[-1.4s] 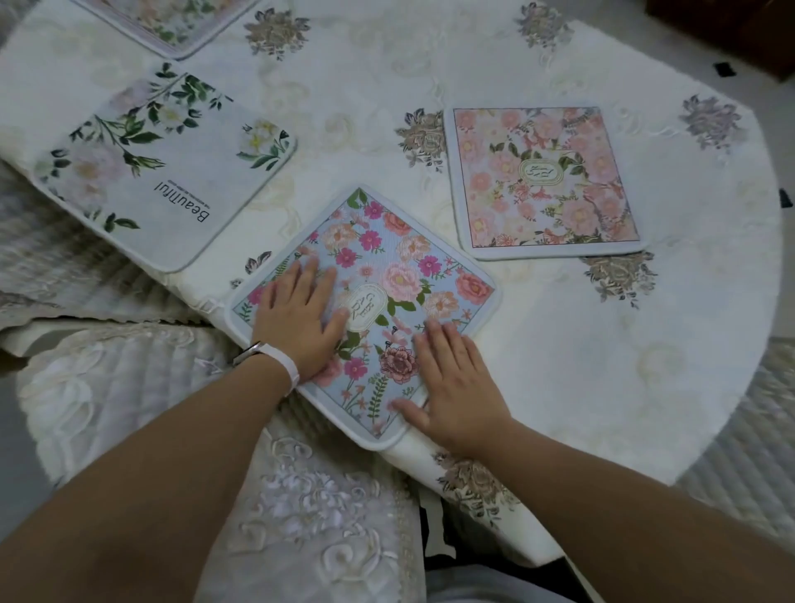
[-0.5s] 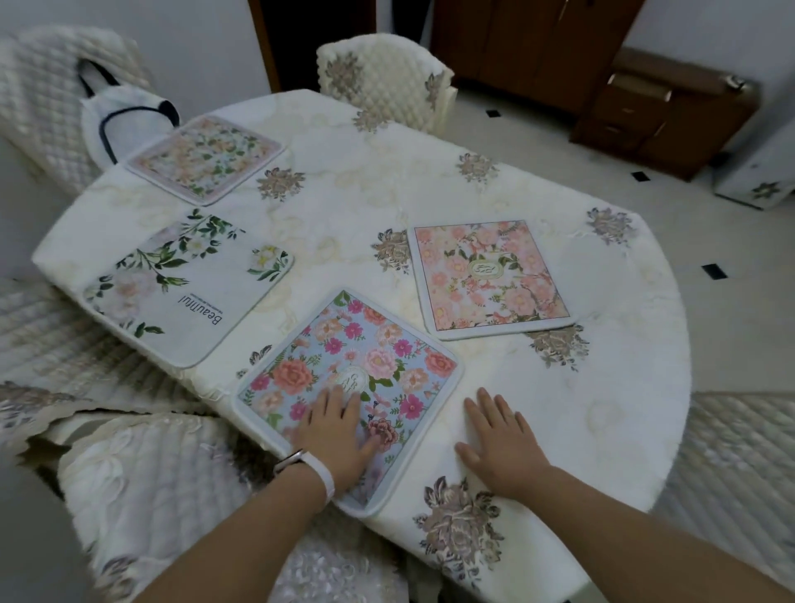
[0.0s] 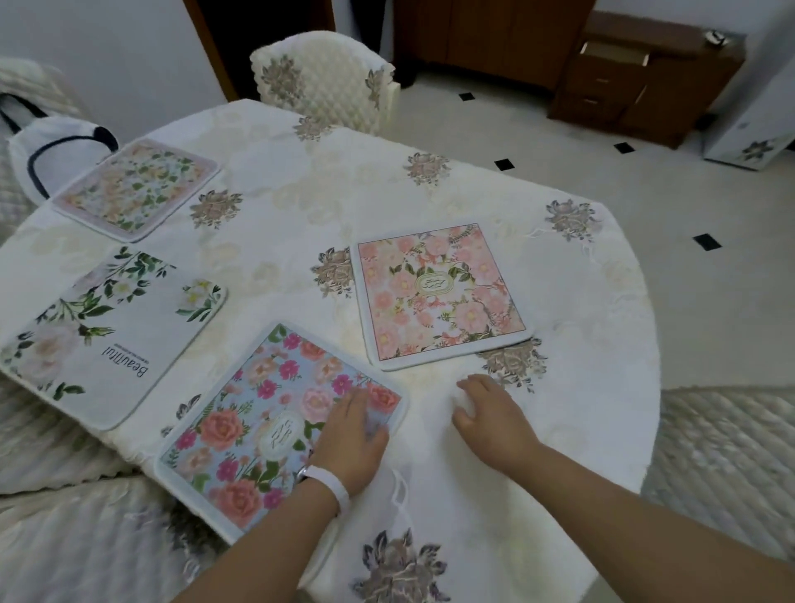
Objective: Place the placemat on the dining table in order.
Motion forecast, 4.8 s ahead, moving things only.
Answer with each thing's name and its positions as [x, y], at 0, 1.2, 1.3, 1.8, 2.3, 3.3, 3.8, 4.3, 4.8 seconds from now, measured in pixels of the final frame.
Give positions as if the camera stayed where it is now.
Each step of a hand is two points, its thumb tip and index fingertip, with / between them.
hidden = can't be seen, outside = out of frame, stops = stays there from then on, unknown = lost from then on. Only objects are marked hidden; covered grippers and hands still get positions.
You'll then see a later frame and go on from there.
pink floral placemat: [436, 288] [452, 290] [461, 297] [530, 342] [539, 362] [527, 365] [526, 366] [531, 367] [534, 367]
left hand: [388, 423]/[367, 385] [389, 310]/[387, 305] [397, 310]/[395, 305] [458, 325]/[456, 320] [457, 346]/[457, 340] [536, 308]/[539, 282] [505, 301]/[481, 270] [521, 387]/[505, 346] [479, 406]/[466, 363]
right hand: [457, 406]/[460, 379] [522, 297]/[520, 292] [534, 310]/[532, 307] [606, 388]/[608, 384] [614, 419]/[617, 419] [545, 304]/[549, 278] [594, 313]/[617, 294] [554, 380]/[576, 353] [567, 433]/[589, 399]

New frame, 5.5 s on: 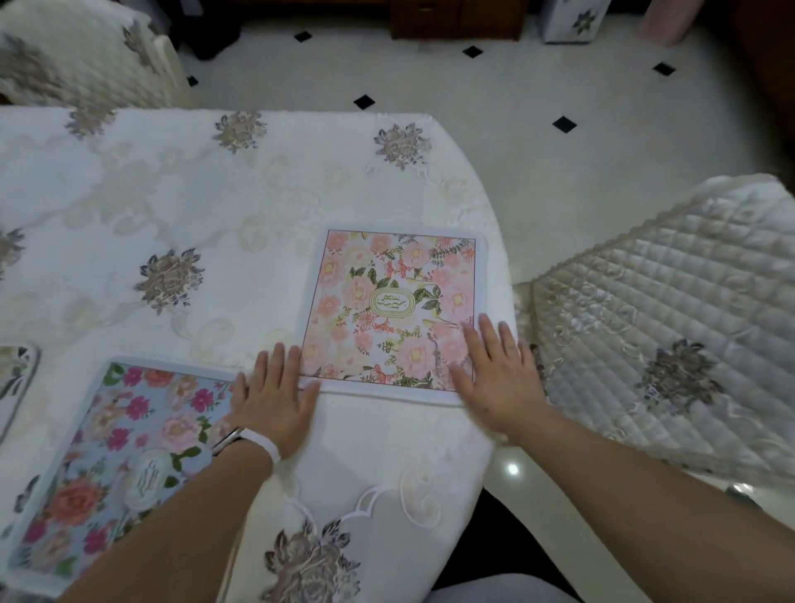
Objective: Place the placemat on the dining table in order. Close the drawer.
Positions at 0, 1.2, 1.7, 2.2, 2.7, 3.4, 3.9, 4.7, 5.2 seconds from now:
left hand: [312, 380]/[293, 344] [539, 449]/[509, 399] outside outside outside outside outside outside outside
right hand: [456, 364]/[471, 323] [780, 435]/[761, 381] outside outside outside outside outside outside outside

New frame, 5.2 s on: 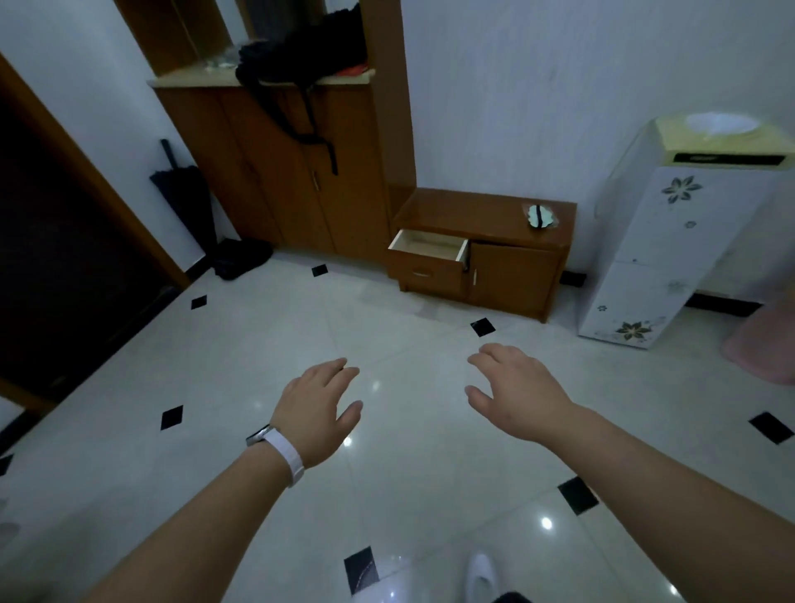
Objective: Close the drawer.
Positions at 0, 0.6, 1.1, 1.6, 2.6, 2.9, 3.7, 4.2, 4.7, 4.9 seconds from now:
left hand: [359, 403]/[351, 373] [354, 299]/[354, 292] [352, 230]/[356, 219] [381, 206]/[383, 209] [391, 242]/[393, 236] [399, 260]/[399, 249] [405, 258]/[404, 243] [410, 249]/[409, 235] [411, 244]/[412, 224] [412, 242]/[415, 222]
right hand: [467, 383]/[469, 354] [438, 292]/[444, 280] [414, 233]/[426, 228] [430, 217]/[437, 215] [431, 247]/[438, 245] [435, 265]/[440, 257] [441, 260]/[447, 250] [445, 252]/[451, 238] [449, 250]/[453, 231] [448, 246]/[453, 226]

